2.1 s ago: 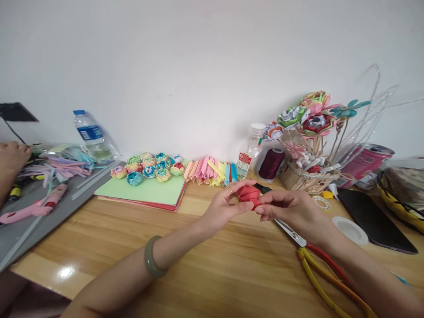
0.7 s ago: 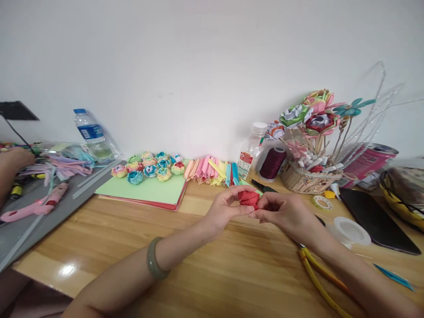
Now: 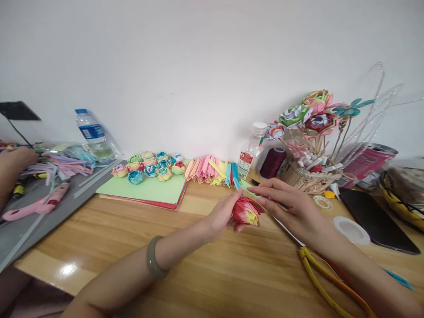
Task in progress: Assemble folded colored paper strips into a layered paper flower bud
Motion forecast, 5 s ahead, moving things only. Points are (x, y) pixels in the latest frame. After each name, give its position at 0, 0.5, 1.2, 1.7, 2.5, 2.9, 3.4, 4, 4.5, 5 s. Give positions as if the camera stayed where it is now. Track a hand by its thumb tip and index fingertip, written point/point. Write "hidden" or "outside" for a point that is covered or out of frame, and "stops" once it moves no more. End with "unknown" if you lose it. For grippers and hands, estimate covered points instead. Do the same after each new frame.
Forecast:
red layered paper flower bud: (246, 213) (248, 224) (245, 225) (243, 195) (249, 198) (254, 191) (252, 191) (253, 193) (249, 194) (247, 192)
left hand: (244, 186)/(255, 207) (251, 200)/(263, 223) (252, 197)/(264, 231) (245, 194)/(252, 181) (251, 208)/(255, 188) (257, 201)/(252, 178) (261, 199)/(257, 185) (260, 198)/(252, 184) (260, 202)/(250, 185) (258, 200)/(246, 182)
right hand: (258, 201)/(243, 193) (250, 211)/(255, 220) (257, 201)/(255, 206) (257, 197)/(256, 206) (254, 201)/(256, 200) (261, 195)/(265, 200) (265, 196)/(260, 202) (268, 198)/(260, 203) (265, 195)/(260, 198) (264, 199)/(257, 196)

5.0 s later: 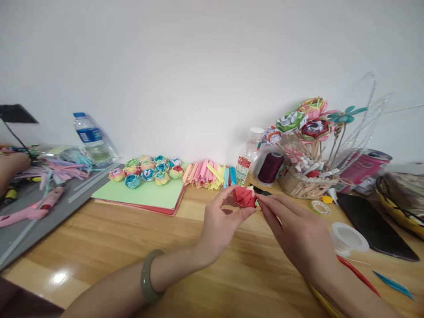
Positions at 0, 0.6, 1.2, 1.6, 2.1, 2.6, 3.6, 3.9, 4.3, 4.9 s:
red layered paper flower bud: (244, 197) (252, 200) (253, 200) (250, 199) (247, 200) (246, 199) (249, 200) (249, 200) (252, 203) (254, 202)
left hand: (256, 206)/(243, 187) (260, 212)/(252, 189) (259, 215)/(256, 191) (256, 211)/(249, 189) (254, 211)/(253, 197) (252, 209)/(251, 193) (263, 214)/(253, 192) (260, 213)/(253, 192) (263, 220)/(255, 190) (261, 221)/(259, 188)
right hand: (262, 205)/(255, 201) (260, 212)/(262, 215) (263, 208)/(259, 213) (265, 206)/(259, 210) (264, 209)/(255, 211) (261, 207)/(253, 212) (258, 211)/(258, 215) (260, 210)/(260, 216) (257, 214)/(264, 221) (257, 216)/(265, 221)

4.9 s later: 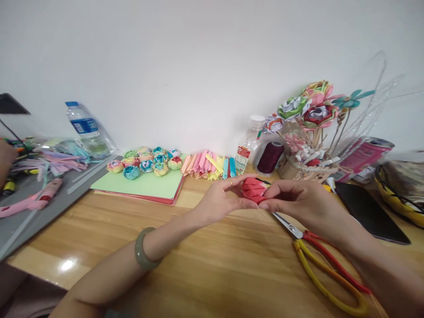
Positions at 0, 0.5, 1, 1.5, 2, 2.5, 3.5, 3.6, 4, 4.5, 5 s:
red layered paper flower bud: (254, 190) (251, 186) (254, 188) (253, 187) (254, 190) (252, 190) (252, 191) (251, 191) (254, 191) (249, 186) (248, 181)
left hand: (260, 207)/(259, 176) (253, 197)/(254, 166) (253, 194)/(256, 171) (255, 193)/(253, 175) (257, 196)/(257, 179) (257, 195)/(254, 180) (254, 190)/(250, 181) (255, 190)/(250, 181) (257, 197)/(253, 182) (253, 191)/(244, 176) (248, 185)/(245, 173)
right hand: (256, 203)/(264, 208) (262, 201)/(257, 202) (259, 201)/(260, 205) (254, 202)/(262, 205) (253, 204)/(260, 208) (252, 202)/(259, 208) (263, 185)/(261, 193) (258, 193)/(262, 194) (255, 200)/(266, 204) (265, 195)/(262, 189) (273, 188)/(269, 183)

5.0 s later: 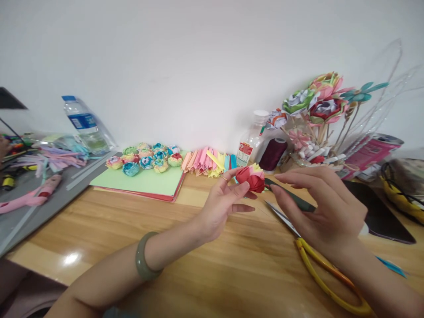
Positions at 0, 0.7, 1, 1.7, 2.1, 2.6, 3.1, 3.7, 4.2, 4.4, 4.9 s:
red layered paper flower bud: (251, 178) (258, 185) (259, 183) (258, 183) (255, 177) (252, 176) (253, 180) (254, 184) (251, 182) (248, 181) (254, 185)
left hand: (252, 182)/(247, 170) (251, 190)/(259, 180) (252, 188)/(257, 178) (255, 191)/(256, 163) (257, 188)/(250, 160) (258, 191)/(248, 163) (258, 193)/(249, 165) (262, 197)/(251, 169) (260, 194)/(246, 172) (258, 191)/(243, 171) (263, 199)/(249, 173)
right hand: (278, 185)/(274, 180) (265, 194)/(260, 189) (270, 194)/(262, 197) (292, 190)/(294, 185) (270, 188)/(266, 181) (262, 186)/(264, 188) (261, 190)/(260, 191) (266, 190)/(266, 199) (269, 188)/(260, 189) (267, 182)/(261, 192) (263, 192)/(267, 197)

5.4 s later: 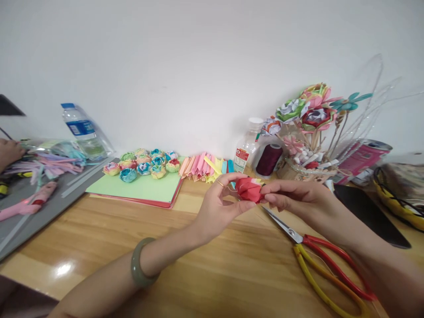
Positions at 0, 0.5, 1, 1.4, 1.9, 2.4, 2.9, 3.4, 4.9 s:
right hand: (262, 198)/(259, 203) (259, 201)/(254, 205) (255, 201)/(256, 211) (252, 207)/(257, 210) (259, 202)/(256, 208) (254, 205)/(262, 211) (255, 203)/(258, 210) (253, 202)/(258, 208) (247, 205)/(260, 210)

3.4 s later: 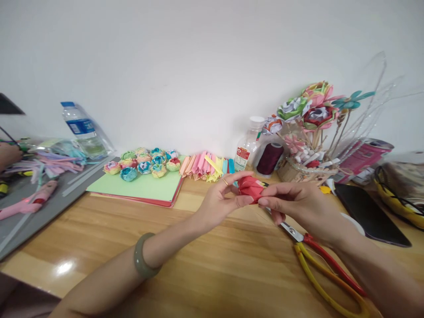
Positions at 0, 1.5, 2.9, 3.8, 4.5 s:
red layered paper flower bud: (252, 189) (250, 189) (251, 191) (247, 188) (245, 212)
left hand: (256, 200)/(253, 175) (258, 202)/(250, 179) (255, 202)/(249, 179) (252, 197)/(244, 178) (244, 185)/(252, 205)
right hand: (255, 200)/(259, 207) (249, 204)/(262, 208) (250, 207)/(261, 213) (256, 199)/(250, 200) (254, 200)/(244, 199)

